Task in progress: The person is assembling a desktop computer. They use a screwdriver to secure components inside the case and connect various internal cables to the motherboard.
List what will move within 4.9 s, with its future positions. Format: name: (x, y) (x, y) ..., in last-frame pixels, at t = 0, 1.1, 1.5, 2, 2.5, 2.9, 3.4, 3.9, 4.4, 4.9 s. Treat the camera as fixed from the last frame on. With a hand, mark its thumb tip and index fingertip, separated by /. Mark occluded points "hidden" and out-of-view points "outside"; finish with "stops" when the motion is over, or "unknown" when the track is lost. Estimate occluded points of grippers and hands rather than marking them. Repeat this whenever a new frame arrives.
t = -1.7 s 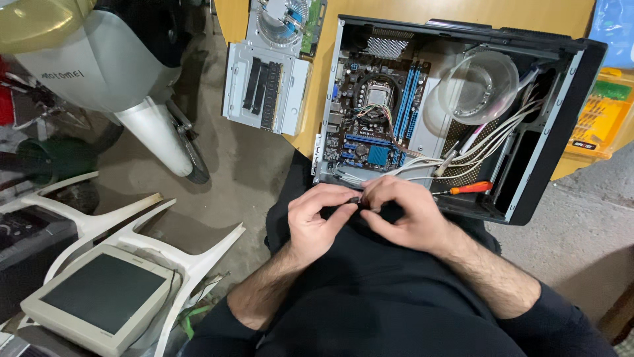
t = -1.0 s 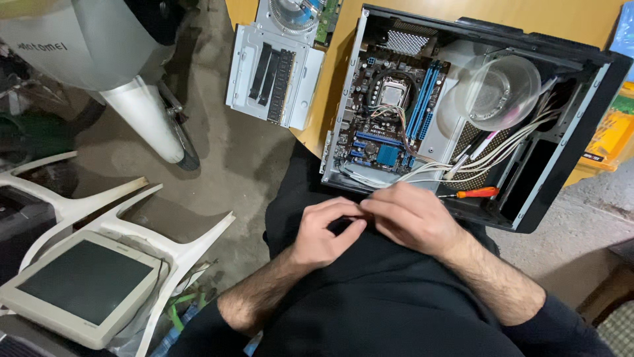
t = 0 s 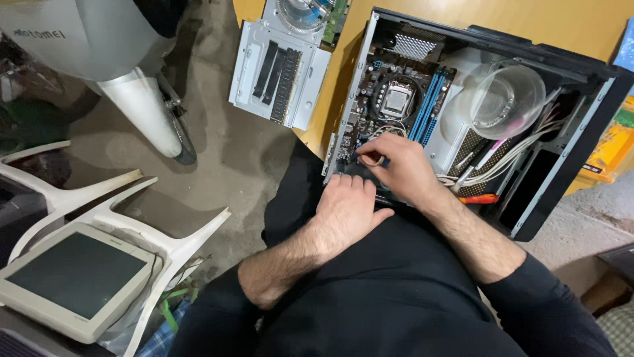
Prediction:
white cable with black plug and colored wires: (369, 162) (354, 176) (355, 177) (354, 176) (353, 175) (352, 174) (350, 177) stops
left hand: (392, 215)/(365, 189) (335, 183)/(325, 175) (336, 184)/(326, 175) (336, 183)/(325, 175) (336, 183)/(326, 175) (336, 184)/(325, 176) (341, 176)/(327, 154) (338, 170)/(326, 147) (336, 168)/(324, 146) (340, 168)/(327, 140)
right hand: (361, 157)/(358, 152) (356, 177)/(364, 178) (353, 183)/(361, 174) (346, 172)/(350, 168) (353, 175)/(353, 170) (358, 180)/(360, 170) (358, 179)/(350, 178) (353, 198)/(346, 175) (352, 199)/(346, 176) (351, 199)/(347, 170)

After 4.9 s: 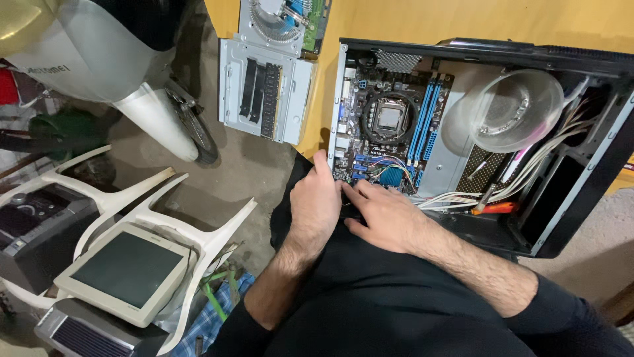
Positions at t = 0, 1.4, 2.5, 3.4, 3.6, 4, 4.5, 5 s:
left hand: (338, 185)/(323, 157) (333, 183)/(315, 169) (332, 186)/(315, 170) (330, 182)/(315, 170) (330, 182)/(315, 170) (331, 183)/(316, 169) (331, 183)/(317, 173) (326, 183)/(316, 178)
right hand: (346, 224)/(344, 188) (343, 194)/(351, 184) (350, 184)/(354, 177) (348, 179)/(352, 175) (351, 176)/(354, 175) (354, 175)/(354, 176) (352, 237)/(361, 219) (356, 225)/(362, 214)

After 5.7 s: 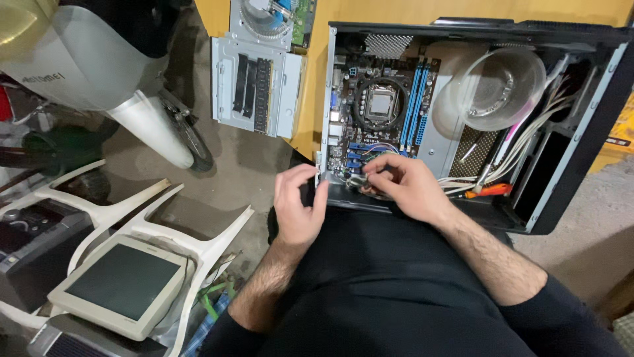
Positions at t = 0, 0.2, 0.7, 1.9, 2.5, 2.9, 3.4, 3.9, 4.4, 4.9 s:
white cable with black plug and colored wires: (359, 182) (349, 195) (342, 200) (355, 201) (365, 198) (364, 198) (365, 198) (370, 199) (376, 198) (373, 193)
left hand: (326, 177)/(312, 166) (347, 194)/(344, 167) (326, 187)/(319, 175) (343, 200)/(344, 190) (346, 186)/(343, 184) (353, 209)/(339, 198) (354, 209)/(341, 200) (351, 215)/(345, 192) (349, 217)/(353, 197) (352, 203)/(341, 196)
right hand: (373, 182)/(365, 172) (366, 187)/(350, 170) (365, 185)/(356, 173) (368, 216)/(373, 204) (382, 192)/(384, 194) (378, 197)/(375, 195) (372, 193)/(370, 200) (392, 178)/(391, 167) (392, 198)/(394, 187) (386, 195)/(393, 194)

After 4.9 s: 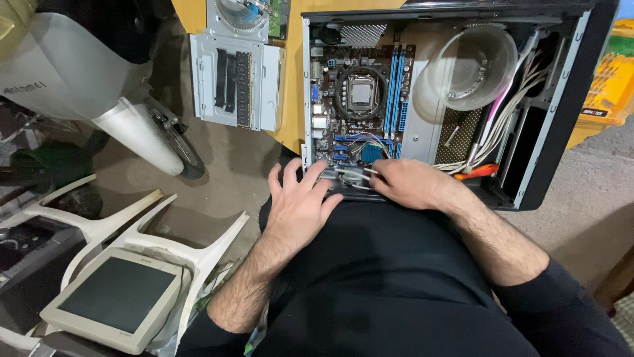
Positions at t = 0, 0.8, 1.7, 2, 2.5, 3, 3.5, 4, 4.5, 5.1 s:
white cable with black plug and colored wires: (353, 176) (354, 174) (335, 178) stops
white cable with black plug: hidden hidden (385, 177) (393, 165) (370, 167) (365, 166) (376, 168) (374, 166) (367, 184) (343, 198)
thin wire lead with small black plug: hidden hidden (395, 155) (414, 141) (456, 122) (439, 147) (405, 154) (395, 152) (391, 164) (411, 138)
left hand: (338, 194)/(327, 188) (347, 199)/(338, 174) (378, 192)/(371, 166) (391, 175)/(393, 158) (369, 161)/(382, 146) (361, 156)/(368, 150) (370, 168)/(373, 163) (371, 172)/(370, 169) (365, 182)/(364, 172) (334, 201)/(334, 192)
right hand: (371, 184)/(379, 183) (370, 185)/(372, 181) (401, 158)/(394, 153) (414, 155)/(409, 151) (450, 138)/(450, 122) (432, 159)/(436, 151) (375, 174)/(380, 160) (376, 166)/(373, 159) (370, 182)/(368, 175) (413, 146)/(390, 160)

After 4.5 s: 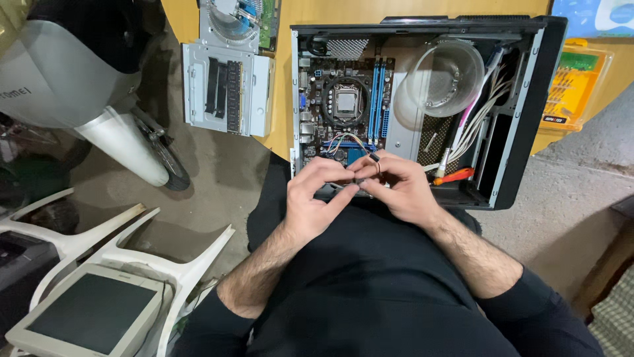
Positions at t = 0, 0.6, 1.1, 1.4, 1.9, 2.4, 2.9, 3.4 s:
white cable with black plug: (355, 182) (332, 198) (344, 194) (350, 193) (339, 188) (344, 193) stops
thin wire lead with small black plug: (376, 165) (394, 142) (370, 158) stops
left hand: (353, 180)/(352, 171) (324, 202)/(323, 192) (338, 203)/(334, 190) (340, 195)/(334, 190) (340, 193)/(335, 191) (341, 194)/(331, 189) (342, 199)/(324, 196) (342, 198)/(328, 201)
right hand: (358, 182)/(356, 175) (396, 148)/(376, 162) (343, 202)/(346, 201) (344, 195)/(350, 200) (356, 207)/(370, 193) (358, 189)/(357, 192) (348, 194)/(343, 195) (347, 197)/(351, 205)

